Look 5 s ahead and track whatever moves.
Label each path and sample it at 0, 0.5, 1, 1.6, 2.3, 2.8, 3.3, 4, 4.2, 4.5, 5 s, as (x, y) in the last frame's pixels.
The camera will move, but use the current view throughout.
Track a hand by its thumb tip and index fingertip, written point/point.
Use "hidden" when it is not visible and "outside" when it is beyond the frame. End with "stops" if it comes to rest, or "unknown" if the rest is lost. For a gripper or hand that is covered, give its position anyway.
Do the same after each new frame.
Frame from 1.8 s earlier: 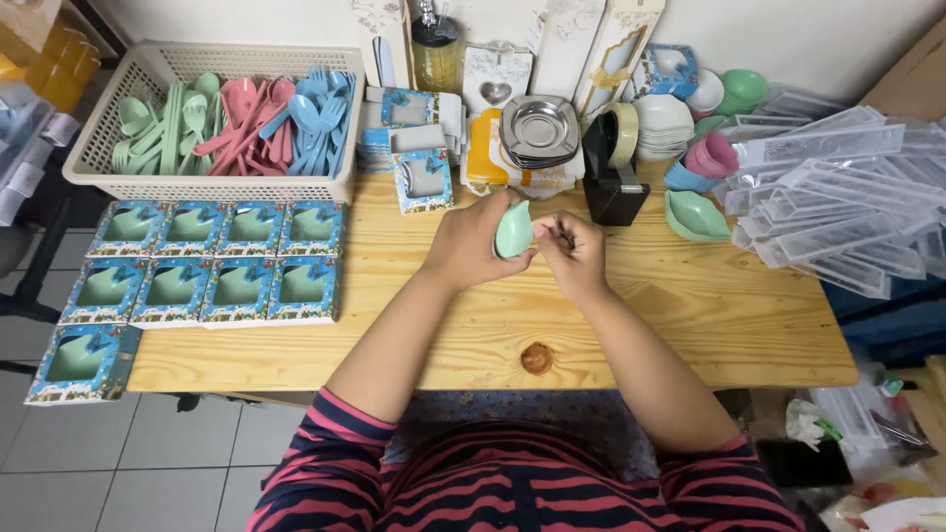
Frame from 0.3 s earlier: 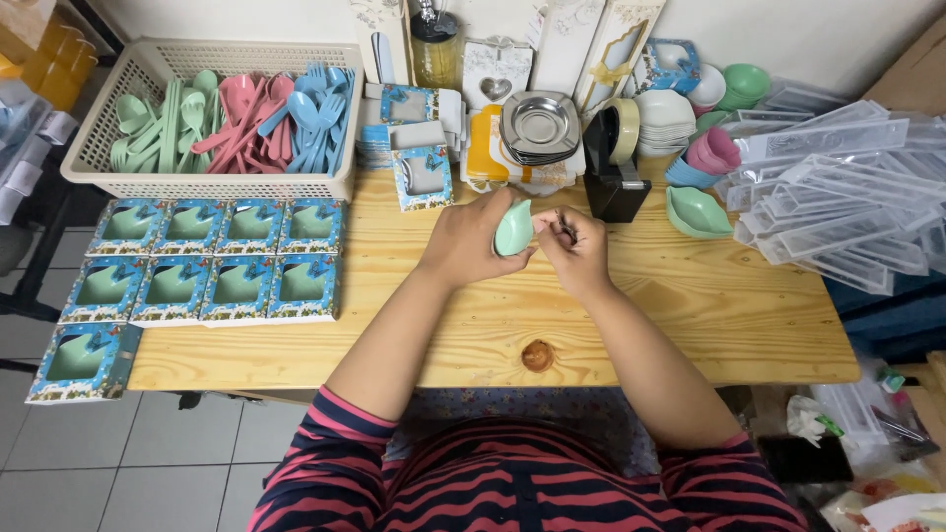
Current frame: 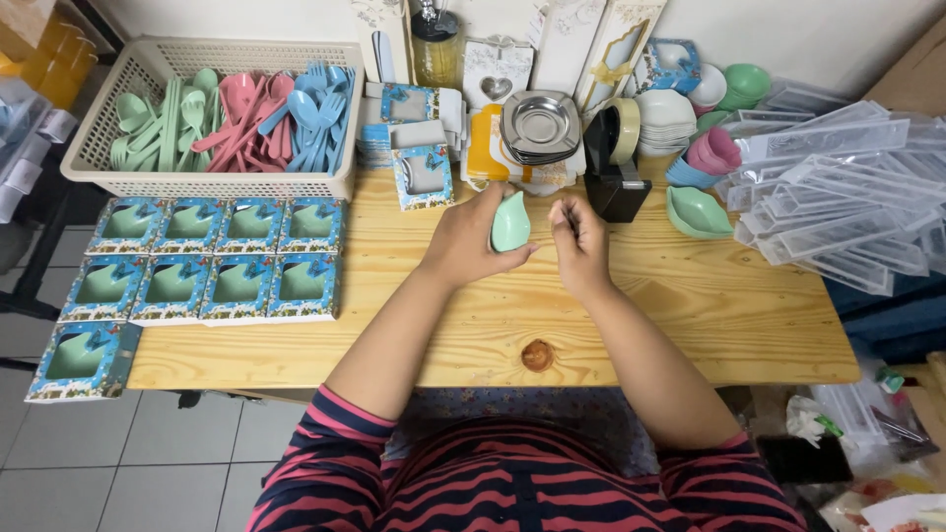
mint green leaf-shaped dish: (510, 223) (521, 231) (512, 214) (494, 204) (487, 198) (493, 200) stops
small black thread snips: (572, 223) (568, 227) (561, 222) (558, 228) (552, 228) (556, 232) (553, 235) (553, 235) (553, 236) (550, 237) (560, 230)
left hand: (531, 249)/(513, 198) (536, 263)/(526, 202) (545, 257)/(504, 194) (511, 194)/(485, 183) (498, 182)/(484, 170) (522, 198)/(489, 173) stops
right hand: (558, 213)/(549, 217) (539, 216)/(540, 226) (537, 215)/(535, 220) (528, 225)/(528, 225) (515, 227)/(514, 215) (531, 222)/(524, 215) (538, 226)/(531, 224) (536, 224)/(527, 220) (538, 227)/(529, 222) (539, 229)/(530, 224) (550, 218)/(542, 217)

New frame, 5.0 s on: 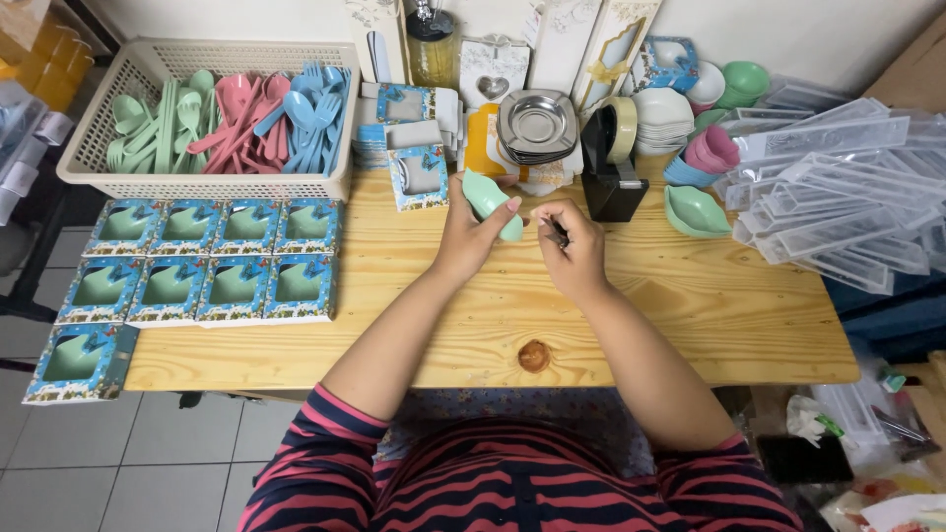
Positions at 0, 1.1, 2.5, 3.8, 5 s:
mint green leaf-shaped dish: (491, 204) (484, 203) (499, 205) (503, 212) (505, 226)
small black thread snips: (556, 232) (541, 240) (524, 261) (531, 238) (552, 224)
left hand: (515, 200)/(486, 178) (494, 183)/(482, 171) (508, 202)/(502, 170) (507, 216)/(512, 172) (513, 226)/(522, 196)
right hand: (546, 220)/(538, 219) (518, 229)/(514, 234) (497, 249)/(502, 250) (513, 234)/(511, 203) (538, 218)/(531, 188)

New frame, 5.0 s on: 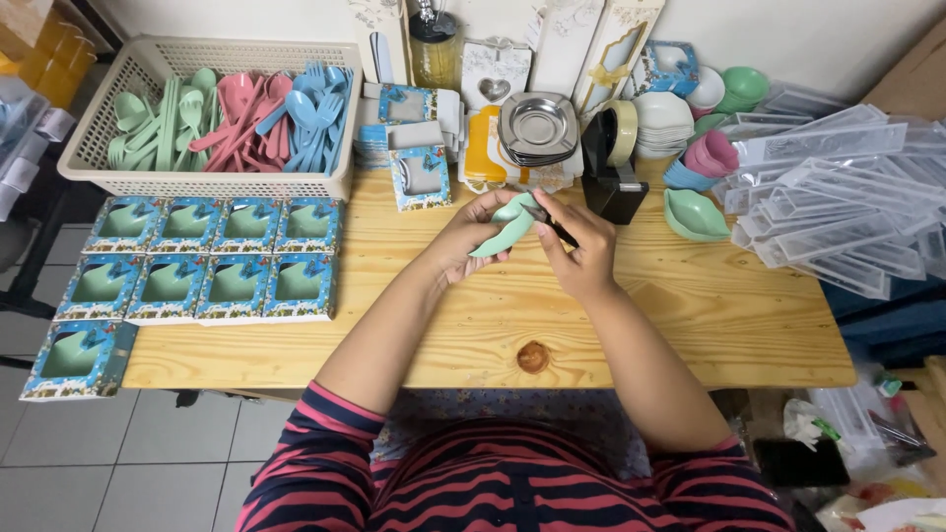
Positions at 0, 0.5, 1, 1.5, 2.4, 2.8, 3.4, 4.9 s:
small black thread snips: (553, 225) (553, 228) (550, 232) (548, 227) (546, 228) (555, 228) (550, 228) (526, 226)
right hand: (539, 218)/(532, 189) (541, 228)/(534, 197) (540, 229)/(531, 198) (539, 224)/(528, 197) (541, 230)/(530, 199) (544, 223)/(533, 193) (545, 229)/(532, 196) (532, 239)/(516, 207)

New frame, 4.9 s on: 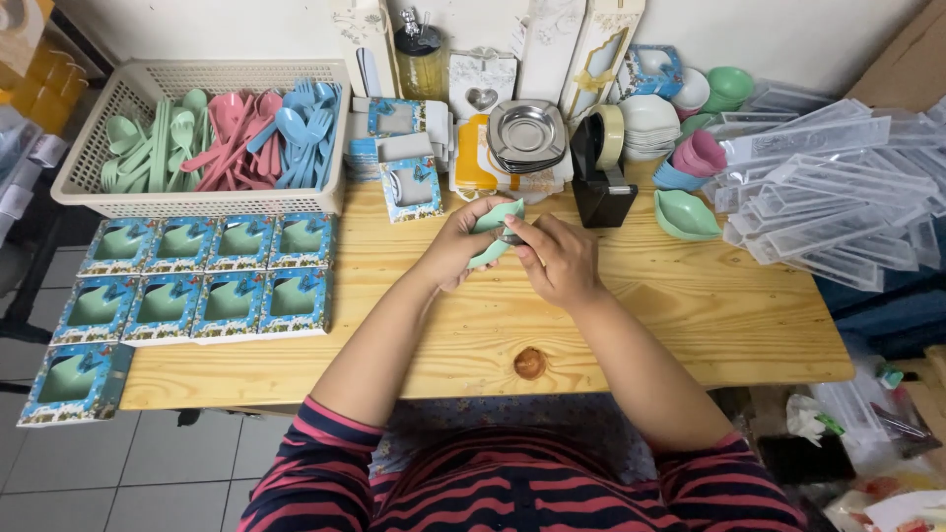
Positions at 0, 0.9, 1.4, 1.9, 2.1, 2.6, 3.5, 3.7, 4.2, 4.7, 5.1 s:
mint green leaf-shaped dish: (495, 233) (498, 234) (485, 228) (503, 228) (504, 239) (532, 203) (538, 209) (547, 203) (539, 192) (530, 199) (530, 210)
small black thread snips: (514, 238) (558, 205) (527, 229) (534, 231) (537, 232) (547, 236) stops
blue patterned window gift box: (411, 185) (411, 185) (411, 185) (411, 185) (411, 185) (412, 182) (442, 180) (490, 197) (492, 197) (502, 206) (514, 215)
left hand: (509, 231)/(513, 206) (512, 231)/(513, 210) (486, 208)/(476, 182) (495, 207)/(504, 195) (503, 212)/(508, 210) (420, 177)/(398, 172) (460, 211)/(408, 152) (486, 226)/(469, 163) (485, 227)/(475, 163) (496, 240)/(485, 166) (508, 251)/(504, 175)
right hand: (523, 249)/(507, 218) (562, 205)/(560, 176) (524, 233)/(531, 223) (524, 233)/(523, 224) (520, 234)/(517, 225) (550, 217)/(554, 202) (564, 211)/(571, 204) (580, 213)/(584, 197) (576, 208)/(578, 197) (567, 200)/(570, 187) (569, 195)/(571, 181)

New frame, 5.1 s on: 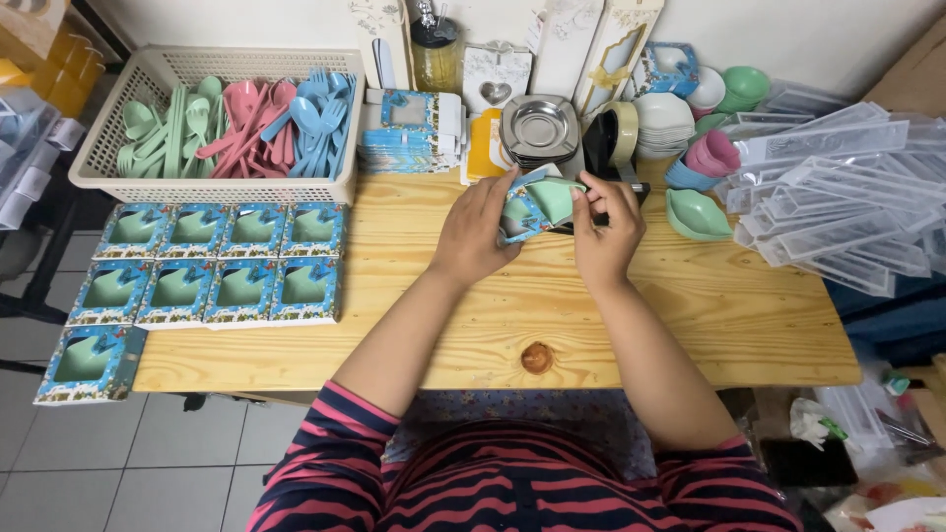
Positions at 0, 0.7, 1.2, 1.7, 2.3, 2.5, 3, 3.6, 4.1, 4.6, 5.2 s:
mint green leaf-shaped dish: (541, 202) (508, 210) (526, 217) (513, 228) (508, 233) (509, 232) (510, 232) (509, 231) (508, 235) (508, 235) (510, 215)
blue patterned window gift box: (525, 207) (514, 203) (527, 210) (513, 219) (508, 223) (509, 223) (511, 226) (510, 224) (508, 227) (508, 226) (514, 208)
left hand: (516, 243)/(516, 166) (517, 230)/(490, 154) (513, 206)/(513, 177) (501, 210)/(505, 202) (485, 198)/(497, 191) (485, 202)/(497, 188) (467, 199)/(493, 198) (502, 216)/(492, 177) (497, 232)/(499, 181) (487, 231)/(490, 170) (506, 212)/(505, 173)
right hand: (581, 188)/(583, 174) (531, 216)/(539, 203) (553, 207)/(552, 208) (536, 214)/(546, 200) (536, 213)/(532, 206) (533, 210)/(531, 206) (533, 212)/(539, 214) (539, 214)/(542, 202) (529, 212)/(537, 209) (528, 214)/(539, 212) (534, 218)/(544, 197)

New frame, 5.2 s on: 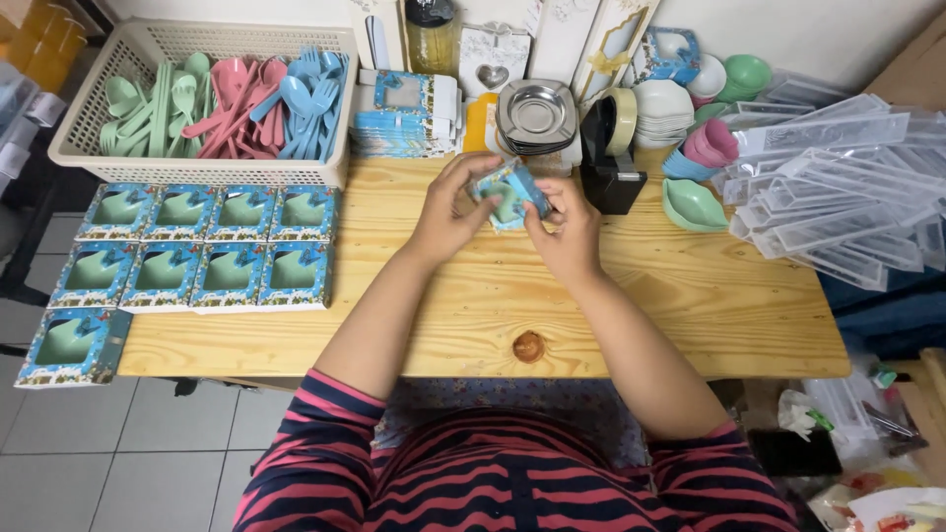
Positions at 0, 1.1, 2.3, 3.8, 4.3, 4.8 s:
left hand: (500, 199)/(499, 159) (535, 249)/(541, 175) (541, 241)/(538, 171) (534, 231)/(524, 164) (533, 230)/(524, 163) (543, 234)/(547, 174)
right hand: (529, 207)/(539, 185) (550, 191)/(550, 166) (553, 190)/(553, 166) (549, 201)/(543, 155) (530, 206)/(541, 158) (549, 198)/(550, 156)

